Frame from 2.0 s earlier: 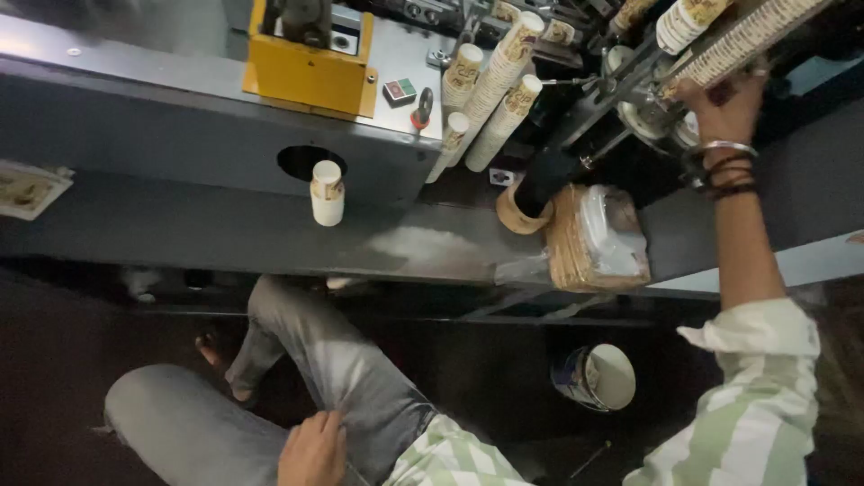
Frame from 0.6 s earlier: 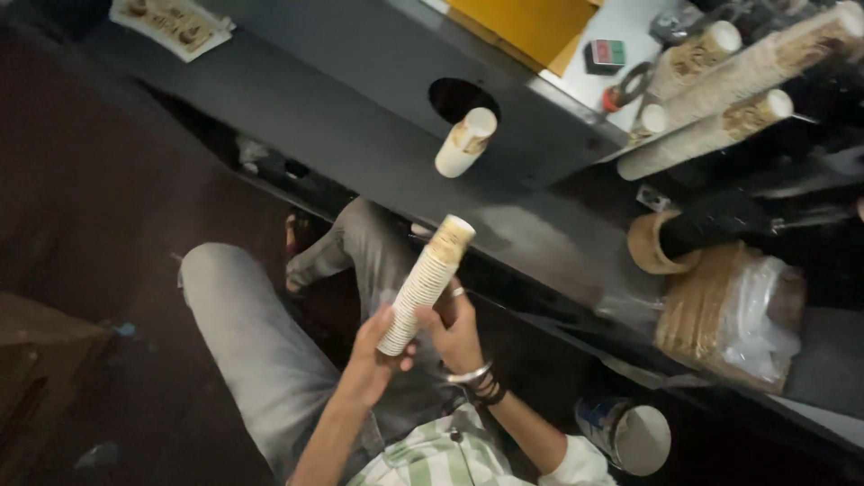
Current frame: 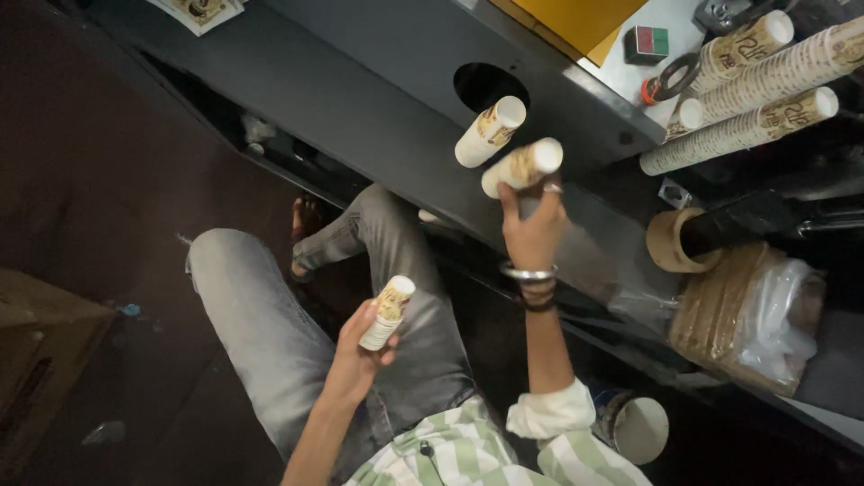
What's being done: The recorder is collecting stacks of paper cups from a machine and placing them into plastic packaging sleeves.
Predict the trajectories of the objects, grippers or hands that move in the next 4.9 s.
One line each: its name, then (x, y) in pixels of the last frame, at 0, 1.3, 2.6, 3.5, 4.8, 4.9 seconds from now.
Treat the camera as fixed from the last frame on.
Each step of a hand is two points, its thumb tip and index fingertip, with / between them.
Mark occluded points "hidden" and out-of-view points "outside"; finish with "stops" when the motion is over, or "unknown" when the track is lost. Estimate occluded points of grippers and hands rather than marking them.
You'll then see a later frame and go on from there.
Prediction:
short paper cup stack: (522, 167) (500, 136) stops
short paper cup stack: (386, 313) (741, 127) (493, 256) (531, 163) stops
short paper cup stack: (683, 117) (683, 117) (429, 312) (415, 310) (473, 301) (585, 258)
left hand: (372, 308)/(394, 305) (420, 299)/(444, 294) (395, 296)/(412, 285) (400, 308)/(412, 293) (397, 274)/(442, 267) (415, 286)/(447, 279)
right hand: (500, 187)/(544, 164) (683, 129)/(750, 117) (490, 268)/(503, 229) (499, 185)/(526, 175) (446, 318)/(463, 278) (525, 268)/(555, 238)

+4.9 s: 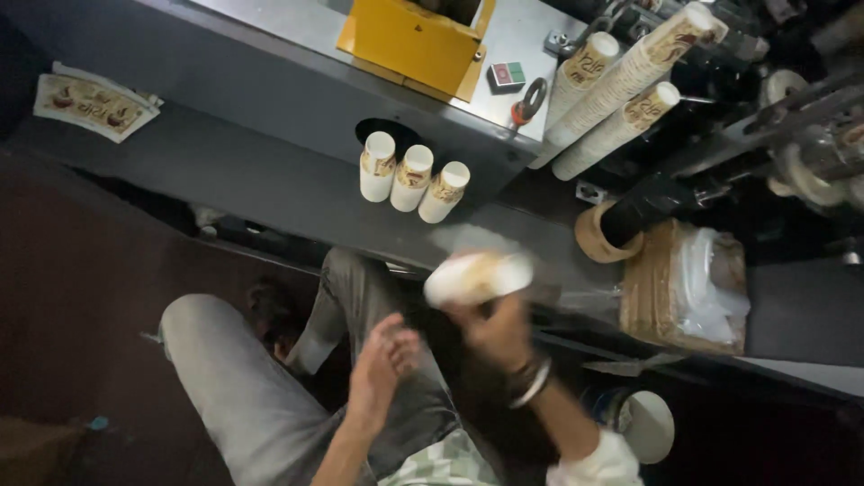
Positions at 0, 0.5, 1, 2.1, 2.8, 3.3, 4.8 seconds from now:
short paper cup stack: (478, 277) (670, 92) hidden hidden hidden hidden hidden
long paper cup stack: (617, 131) (595, 144) (558, 191) (563, 191) (592, 205) (508, 225) (497, 225)
left hand: (364, 337)/(397, 322) (388, 354)/(406, 350) (388, 349)/(408, 347) (383, 351)/(403, 350) (385, 352)/(404, 352) (385, 350)/(405, 349) (386, 345)/(406, 344)
right hand: (448, 296)/(468, 261) (616, 112)/(681, 99) (511, 223)/(542, 190) (482, 208)/(521, 163) (527, 215)/(589, 173) (485, 245)/(510, 232) (511, 228)/(550, 198)

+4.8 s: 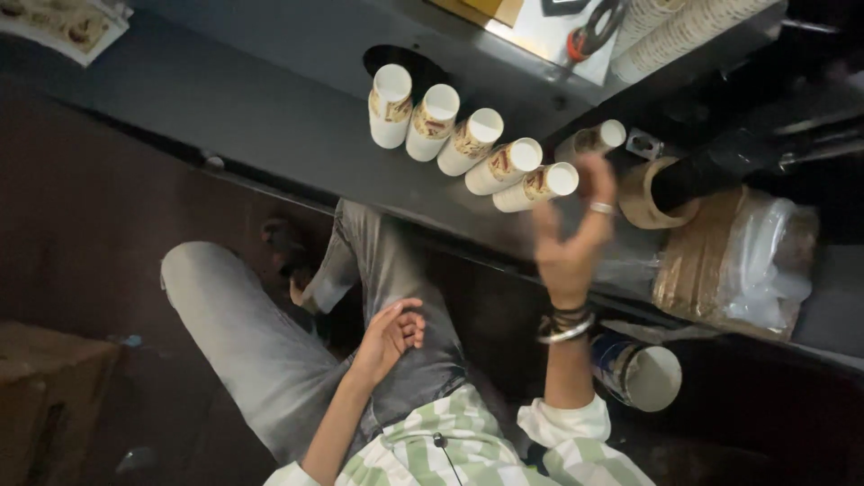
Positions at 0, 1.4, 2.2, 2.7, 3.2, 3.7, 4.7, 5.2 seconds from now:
long paper cup stack: (535, 188) (535, 188) (535, 188) (535, 188) (535, 188) (535, 188) (389, 178) (389, 172)
short paper cup stack: (504, 166) (504, 166) (504, 166) (504, 166) (504, 166) (504, 166) (502, 176) (436, 183)
small paper cup stack: hidden (591, 204) (577, 214) (589, 187) (562, 204) (623, 210) hidden hidden
left hand: (398, 304)/(419, 304) (402, 300)/(423, 298) (403, 300)/(424, 298) (404, 299)/(424, 299) (402, 301)/(422, 299) (403, 302)/(423, 301) (404, 202)/(370, 163) (433, 219)/(350, 157)
right hand: (549, 193)/(601, 158) (595, 212)/(635, 188) (544, 222)/(590, 193) (549, 198)/(594, 167) (526, 216)/(563, 199) (577, 215)/(623, 185) (475, 201)/(543, 173) (425, 213)/(480, 162)

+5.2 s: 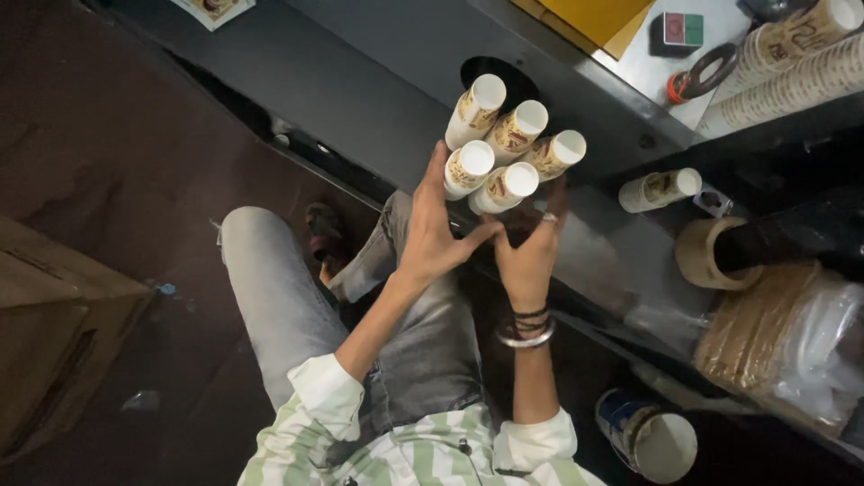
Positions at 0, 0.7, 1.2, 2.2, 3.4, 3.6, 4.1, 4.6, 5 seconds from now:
long paper cup stack: (466, 169) (441, 145) stops
short paper cup stack: (504, 189) (483, 156) stops
small paper cup stack: (659, 190) (659, 190) (674, 176) hidden hidden hidden hidden hidden hidden
very long paper cup stack: (790, 89) (790, 89) (790, 89) outside (776, 145) (807, 199) (651, 193) (712, 200) (640, 243)
left hand: (497, 224)/(436, 145) (473, 196)/(413, 116) (450, 239)/(402, 190) (440, 311)/(441, 288) stops
right hand: (488, 217)/(558, 178) (474, 190)/(501, 165) (664, 176)/(728, 171) (696, 188)/(756, 182) (618, 167)/(673, 140) (666, 197)/(756, 169) (590, 206)/(634, 187) (622, 209)/(689, 176) (614, 242)/(670, 222)

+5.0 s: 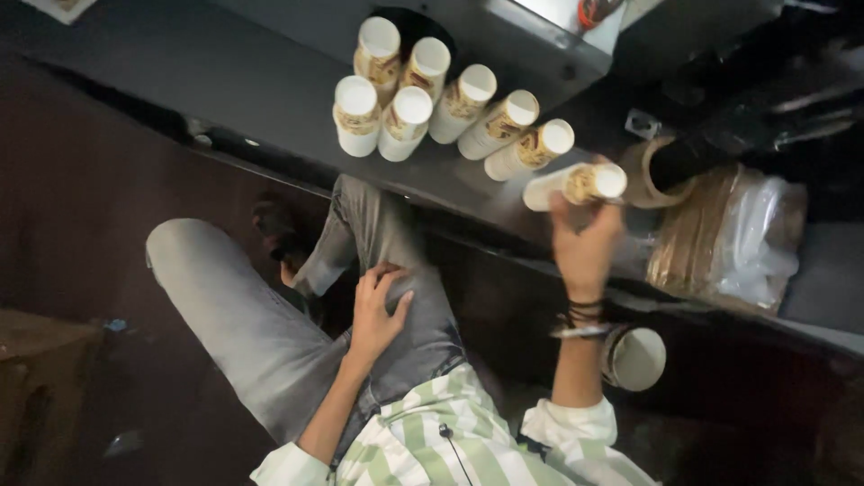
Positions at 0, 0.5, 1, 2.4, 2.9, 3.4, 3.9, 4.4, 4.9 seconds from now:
very long paper cup stack: (575, 186) (558, 177) (557, 175) hidden hidden hidden hidden hidden hidden
clear plastic sleeve: hidden hidden hidden hidden (355, 358) (317, 391) (353, 335) (336, 371) (330, 388)
left hand: (410, 297)/(404, 274) (408, 296)/(402, 276) (408, 295)/(402, 276) (430, 321)/(424, 289) (363, 334)/(356, 324) (346, 314)/(364, 316) (348, 312)/(359, 309) (374, 300)/(381, 287) (370, 307)/(377, 297)
right hand: (555, 193)/(601, 163) (554, 182)/(604, 143) (662, 173)/(738, 161) unknown

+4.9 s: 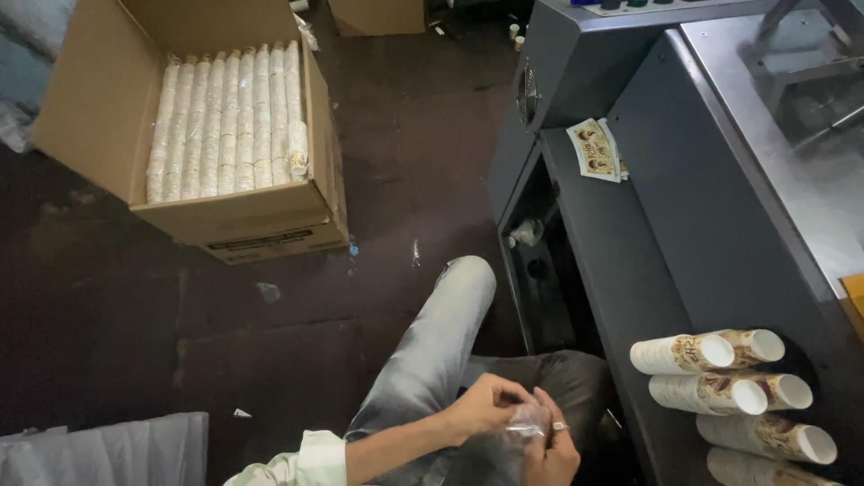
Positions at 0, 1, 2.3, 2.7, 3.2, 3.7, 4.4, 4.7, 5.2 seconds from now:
very long paper cup stack: hidden hidden (554, 484) (522, 462) (475, 433) (232, 86) (232, 86) (232, 86) hidden
clear plastic sleeve: (524, 425) (533, 375) outside (535, 456) (477, 428) (232, 86) (232, 86) (232, 86) hidden
left hand: (532, 414)/(536, 414) (526, 413)/(520, 421) (548, 473)/(552, 479) (492, 424)/(497, 419) (454, 384)/(459, 383) (564, 404)/(561, 379) outside outside outside
right hand: (543, 409)/(539, 392) (560, 430)/(539, 421) outside/(561, 482) (543, 414)/(523, 415) (502, 426)/(502, 407) (594, 390)/(573, 373) (673, 459)/(654, 456) (673, 461)/(660, 457) (700, 469)/(689, 466)

